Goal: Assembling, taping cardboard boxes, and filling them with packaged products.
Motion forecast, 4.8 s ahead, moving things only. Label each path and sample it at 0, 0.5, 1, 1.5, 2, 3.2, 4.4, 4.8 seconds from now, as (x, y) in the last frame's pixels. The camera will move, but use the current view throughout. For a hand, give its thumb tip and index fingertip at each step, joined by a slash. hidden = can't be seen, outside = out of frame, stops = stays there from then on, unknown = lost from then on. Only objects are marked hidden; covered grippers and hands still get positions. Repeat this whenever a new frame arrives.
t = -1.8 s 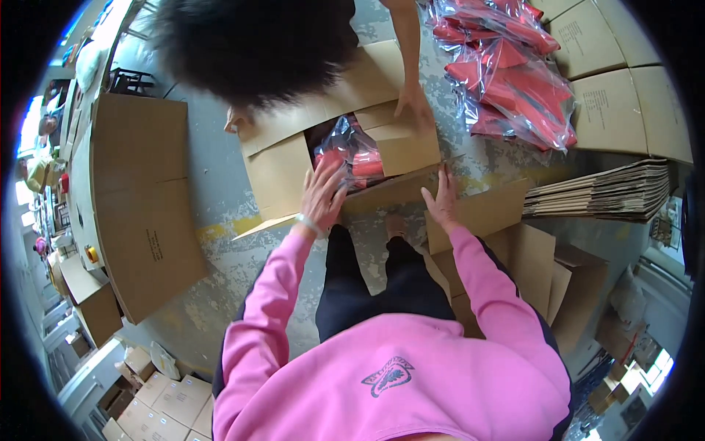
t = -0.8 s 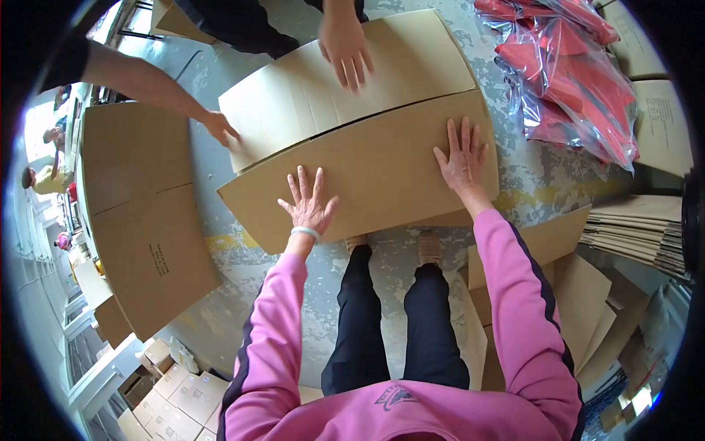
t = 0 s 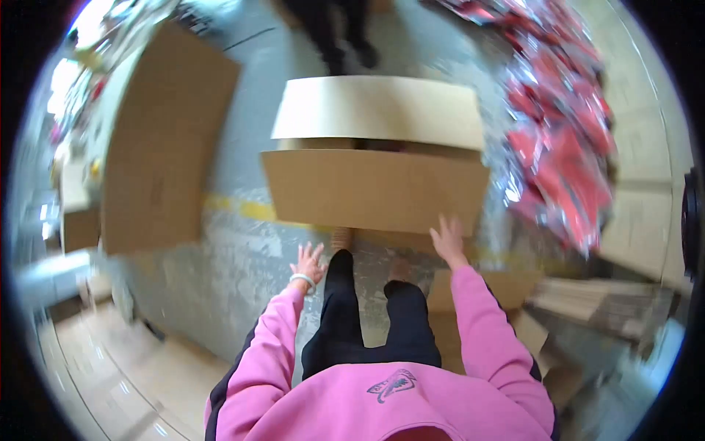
orange tape dispenser: hidden (109, 166) (109, 166) (109, 166) (109, 166) (109, 166) (141, 127) (216, 92)
left hand: (327, 267)/(324, 248) (361, 326)/(360, 332) (343, 333)/(343, 328) (345, 315)/(345, 310) (357, 294)/(353, 293) (371, 325)/(368, 323) (393, 370)/(390, 367) (361, 350)/(348, 356)
right hand: (436, 232)/(447, 218) (498, 234)/(503, 231) (453, 197)/(452, 192) (423, 194)/(423, 190) (402, 163)/(401, 165) (215, 102)/(214, 96) (204, 99)/(207, 93) (267, 52)/(259, 49)

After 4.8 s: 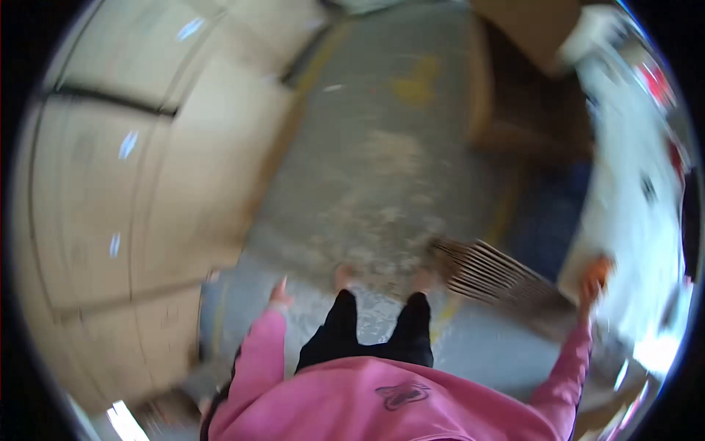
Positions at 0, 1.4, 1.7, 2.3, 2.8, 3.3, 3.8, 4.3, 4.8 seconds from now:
large empty cardboard carton: (215, 165) (225, 190) (234, 200) (339, 210) (330, 236) (321, 256) (324, 290) (381, 225) (319, 301)
orange tape dispenser: (598, 272) (616, 291) stops
left hand: (298, 291)/(289, 272) (234, 194)/(231, 196) (231, 176)/(228, 175) (339, 181)/(344, 166) (321, 230)/(321, 206) (264, 235)/(255, 237) (227, 285)/(227, 283) (405, 225)/(368, 210) (275, 318)/(248, 298)
right hand: (599, 286)/(606, 278) (448, 198)/(447, 176) (279, 248)/(297, 204) (321, 217)/(360, 184) (349, 218)/(379, 181) (379, 191)/(373, 175) (364, 126)/(356, 115) (380, 78)/(371, 64) (265, 178)/(250, 162)

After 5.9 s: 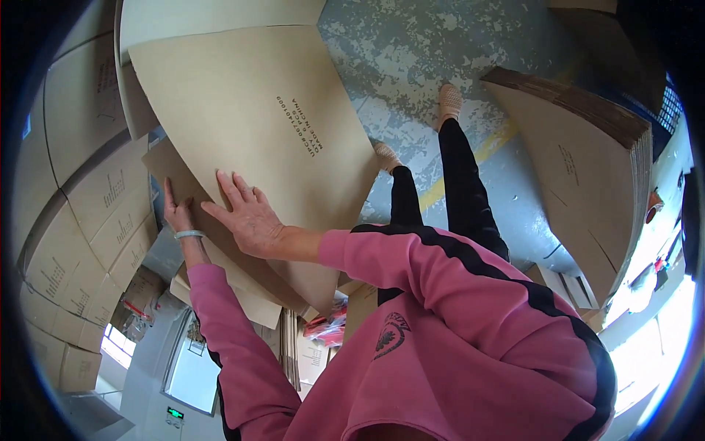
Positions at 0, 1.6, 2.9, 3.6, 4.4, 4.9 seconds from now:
large empty cardboard carton: (259, 138) (277, 54) (375, 90) (310, 32) (368, 92) (391, 104)
left hand: (189, 195)/(169, 176) (297, 123)/(292, 116) (391, 95)/(354, 112) (298, 131)/(298, 131) (206, 245)/(206, 243) (267, 239)/(265, 236)
right hand: (242, 222)/(210, 201) (116, 43)/(106, 19) (395, 68)/(380, 65) outside unknown

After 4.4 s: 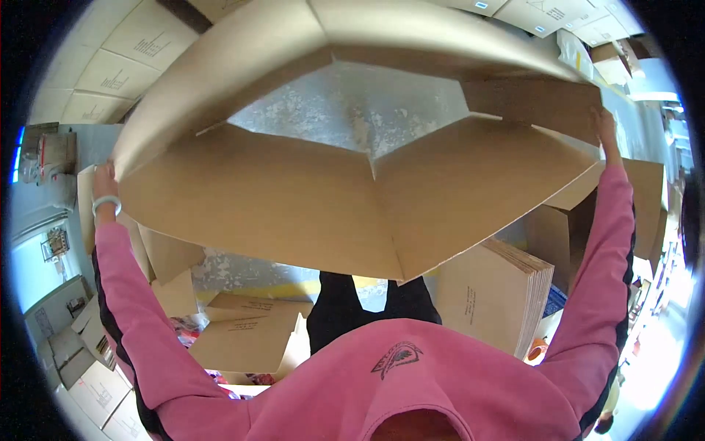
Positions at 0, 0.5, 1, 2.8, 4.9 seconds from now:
large empty cardboard carton: (358, 160) (357, 189) (370, 195) (329, 232) (406, 221)
left hand: (107, 174)/(109, 172) (153, 226)/(153, 223) (182, 179)/(181, 170) (313, 217)/(318, 204) (327, 341)/(326, 330)
right hand: (591, 107)/(596, 107) (520, 121)/(527, 96) (524, 102)/(560, 91) (374, 203)/(380, 164) (464, 3)/(454, 1)

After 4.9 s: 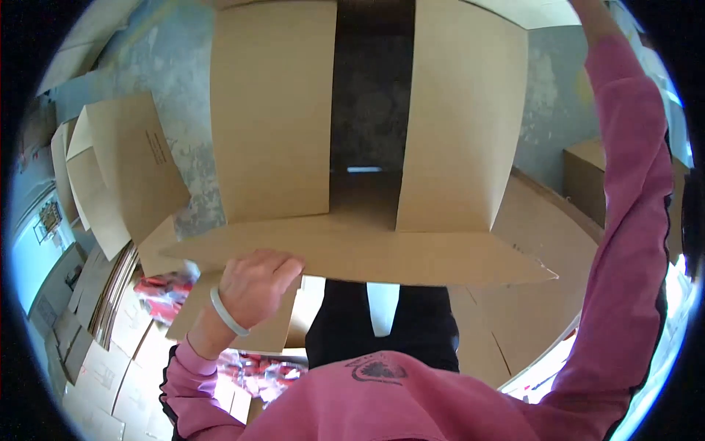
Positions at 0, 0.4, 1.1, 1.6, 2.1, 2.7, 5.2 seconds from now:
large empty cardboard carton: (369, 154) (336, 137) (365, 127) (350, 123) (343, 131) (381, 136) (372, 142)
orange tape dispenser: hidden hidden hidden hidden hidden (435, 416) (563, 148)
left hand: (294, 275)/(295, 264) (297, 160)/(292, 158) (340, 19)/(340, 11) (215, 142)/(209, 136) (175, 121)/(174, 128) (180, 115)/(181, 117) (202, 121)/(197, 123)
right hand: outside (411, 85)/(378, 70) (398, 40)/(369, 24) (386, 113)/(381, 86) (516, 100)/(526, 98) (528, 134)/(528, 133) (568, 149)/(562, 147)

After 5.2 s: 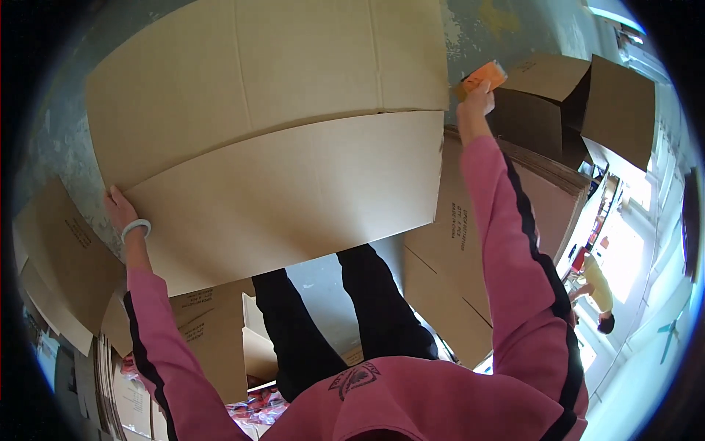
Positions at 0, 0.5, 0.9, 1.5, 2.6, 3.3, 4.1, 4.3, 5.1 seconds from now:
large empty cardboard carton: (281, 138) (272, 130) (281, 144) (301, 143) (305, 130) (305, 130) (305, 130) (305, 130) (317, 132)
orange tape dispenser: (483, 79) (528, 65) (280, 91) (254, 101) (265, 75) (256, 91) (255, 88) (258, 89) (258, 82)
left hand: (113, 186)/(110, 190) (134, 167)/(134, 166) (167, 149)/(165, 149) (192, 127)/(213, 115) (236, 77)/(259, 82) (243, 96)/(248, 91) (258, 83)/(268, 90) (265, 90)/(259, 85) (291, 94)/(276, 75)
right hand: (487, 79)/(480, 78) (533, 81)/(538, 74) (322, 73)/(308, 75) (282, 71)/(302, 79) (359, 1)/(340, 27) (288, 51)/(301, 62) (304, 47)/(328, 51) (308, 47)/(330, 50) (252, 59)/(284, 58)

